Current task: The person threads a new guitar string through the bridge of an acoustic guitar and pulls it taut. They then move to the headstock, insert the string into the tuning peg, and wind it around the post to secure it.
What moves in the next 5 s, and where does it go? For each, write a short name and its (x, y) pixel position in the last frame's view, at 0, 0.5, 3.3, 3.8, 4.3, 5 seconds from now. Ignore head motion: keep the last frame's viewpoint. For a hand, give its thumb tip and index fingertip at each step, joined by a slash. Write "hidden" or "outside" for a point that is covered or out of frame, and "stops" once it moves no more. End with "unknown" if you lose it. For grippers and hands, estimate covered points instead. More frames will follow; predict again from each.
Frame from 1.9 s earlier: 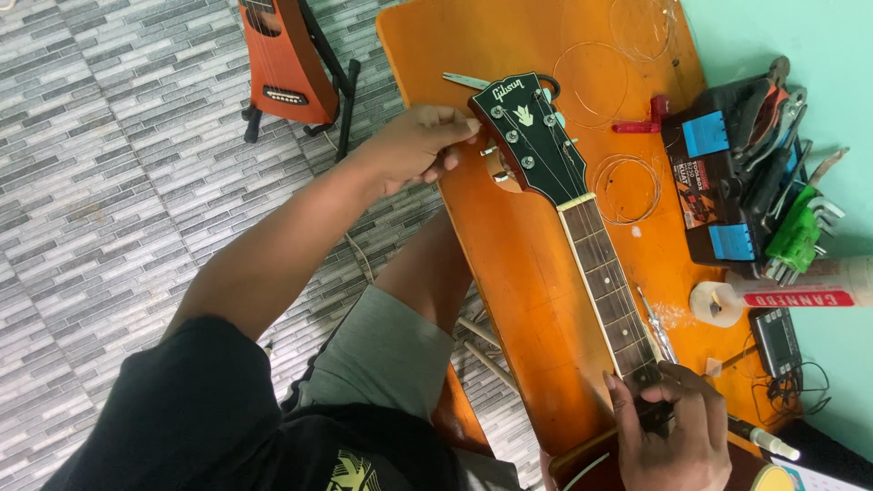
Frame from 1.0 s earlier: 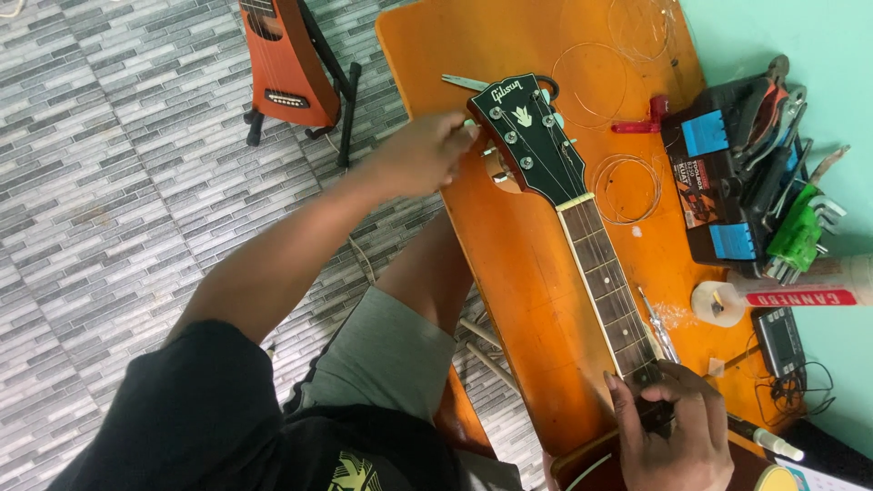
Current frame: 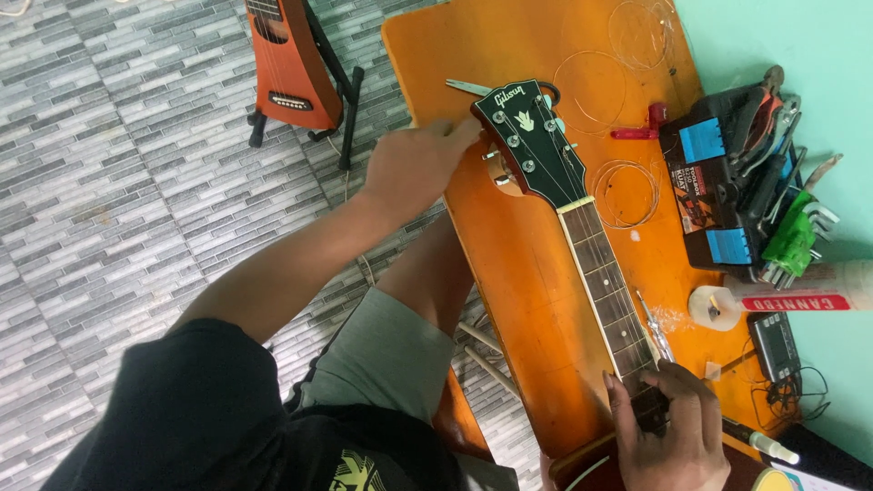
left hand: (438, 153)/(461, 133) (477, 125)/(460, 148) (473, 124)/(465, 161) (447, 153)/(466, 140) (477, 123)/(457, 156) (466, 121)/(464, 166)
right hand: (610, 371)/(648, 379) (610, 372)/(644, 410) unknown

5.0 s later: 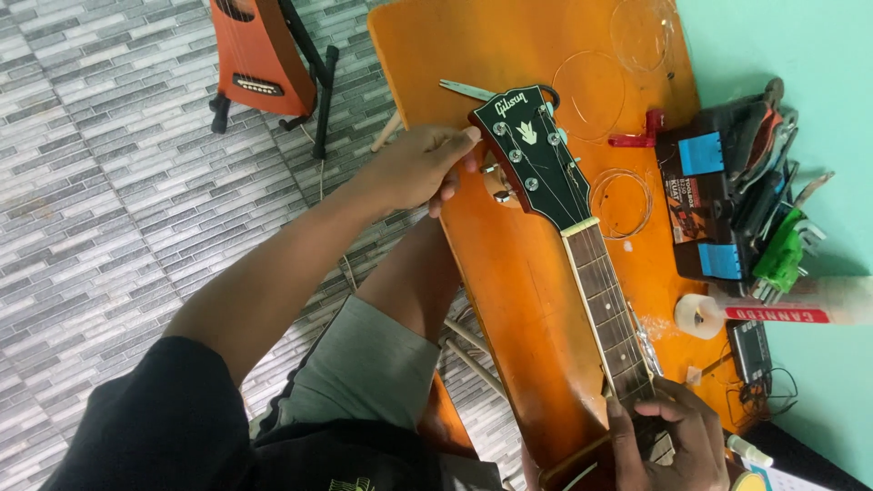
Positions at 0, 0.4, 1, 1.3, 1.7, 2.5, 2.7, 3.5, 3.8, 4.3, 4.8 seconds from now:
thin metal guitar string: (629, 375) (629, 368) (630, 370) (629, 367) (616, 338) (630, 370) stops
left hand: (475, 130)/(468, 176) (466, 157)/(471, 140) (478, 143)/(479, 159) (479, 152)/(462, 160) (471, 131)/(459, 166) (474, 136)/(459, 157) (473, 149)/(477, 152) (451, 168)/(467, 153) (478, 132)/(462, 179) (455, 171)/(464, 152) (474, 133)/(461, 165)
right hand: (613, 398)/(639, 405) (616, 393)/(637, 392) (617, 393)/(641, 410) (620, 385)/(648, 387) (601, 360)/(633, 359) (610, 401)/(651, 389) (610, 401)/(648, 396) stops

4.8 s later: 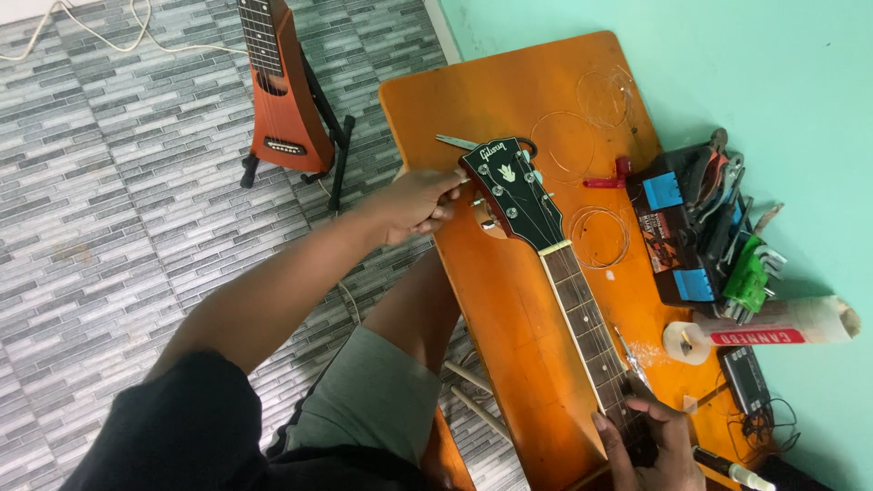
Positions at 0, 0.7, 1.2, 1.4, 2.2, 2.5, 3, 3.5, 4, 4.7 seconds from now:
thin metal guitar string: (610, 379) (608, 379) (609, 381) (609, 382) (589, 324) (552, 260) (503, 176) stops
left hand: (461, 172)/(450, 198) (461, 173)/(451, 194) (448, 207)/(456, 181) (462, 170)/(464, 213) (460, 171)/(457, 206) (460, 177)/(460, 204) (473, 177)/(465, 201) (450, 194)/(445, 195) (466, 174)/(461, 197) (462, 172)/(462, 204)
right hand: (598, 415)/(629, 408) (597, 416)/(628, 408) (601, 420)/(633, 411) (599, 419)/(632, 409) (583, 340)/(612, 320) (506, 180)/(519, 169) (503, 179)/(507, 178) stops

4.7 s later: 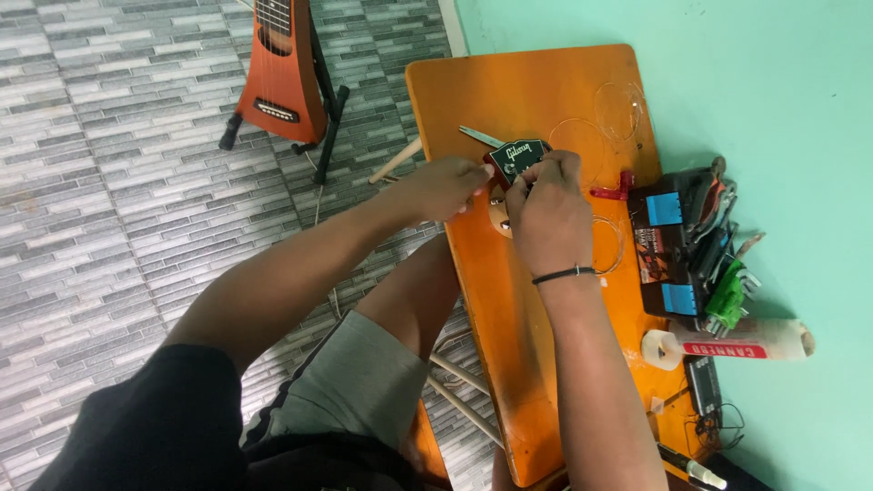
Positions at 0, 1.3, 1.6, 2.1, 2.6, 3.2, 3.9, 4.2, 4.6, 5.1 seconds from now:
thin metal guitar string: (521, 179) (518, 173) (517, 171) (600, 370) (601, 367) (599, 356) (747, 411) outside outside outside
left hand: (483, 169)/(478, 202) (489, 182)/(471, 191) (488, 181)/(469, 192) (485, 181)/(465, 195) (484, 184)/(466, 196) (489, 188)/(470, 198) (690, 440)/(703, 413) outside outside outside
right hand: (525, 182)/(527, 188) (515, 174)/(521, 173) (521, 174)/(523, 175) (520, 176)/(532, 173) (519, 181)/(525, 174) (564, 180)/(555, 183) (733, 402)/(748, 404) outside outside outside

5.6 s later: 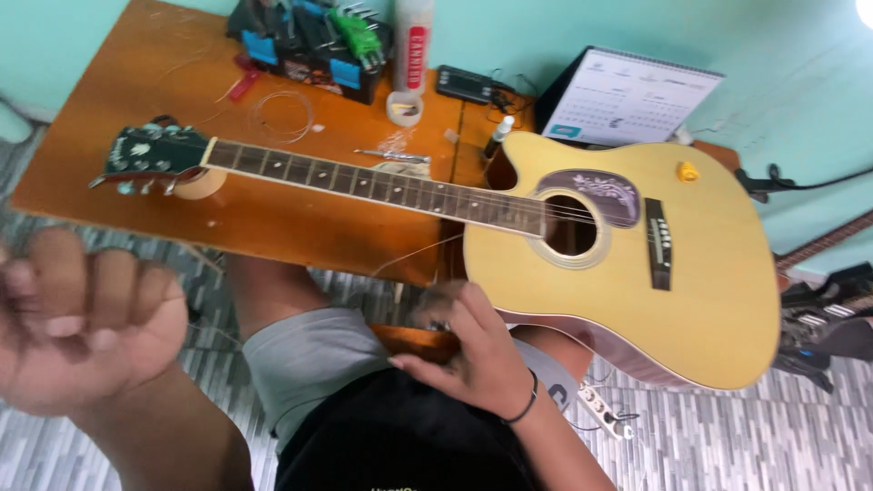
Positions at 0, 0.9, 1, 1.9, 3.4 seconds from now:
thin metal guitar string: (402, 256) (322, 307) (312, 307) hidden hidden
slim silver metal tool: (394, 155) (389, 148) (395, 152) (487, 267) (355, 224)
left hand: outside/(25, 308) (210, 283)/(219, 291) (232, 298)/(238, 304) (389, 262)/(396, 244) (362, 236)/(364, 226)
right hand: (396, 363)/(420, 318) (418, 152)/(411, 142) (419, 153)/(404, 143) (483, 285)/(507, 244) (712, 315)/(698, 325)

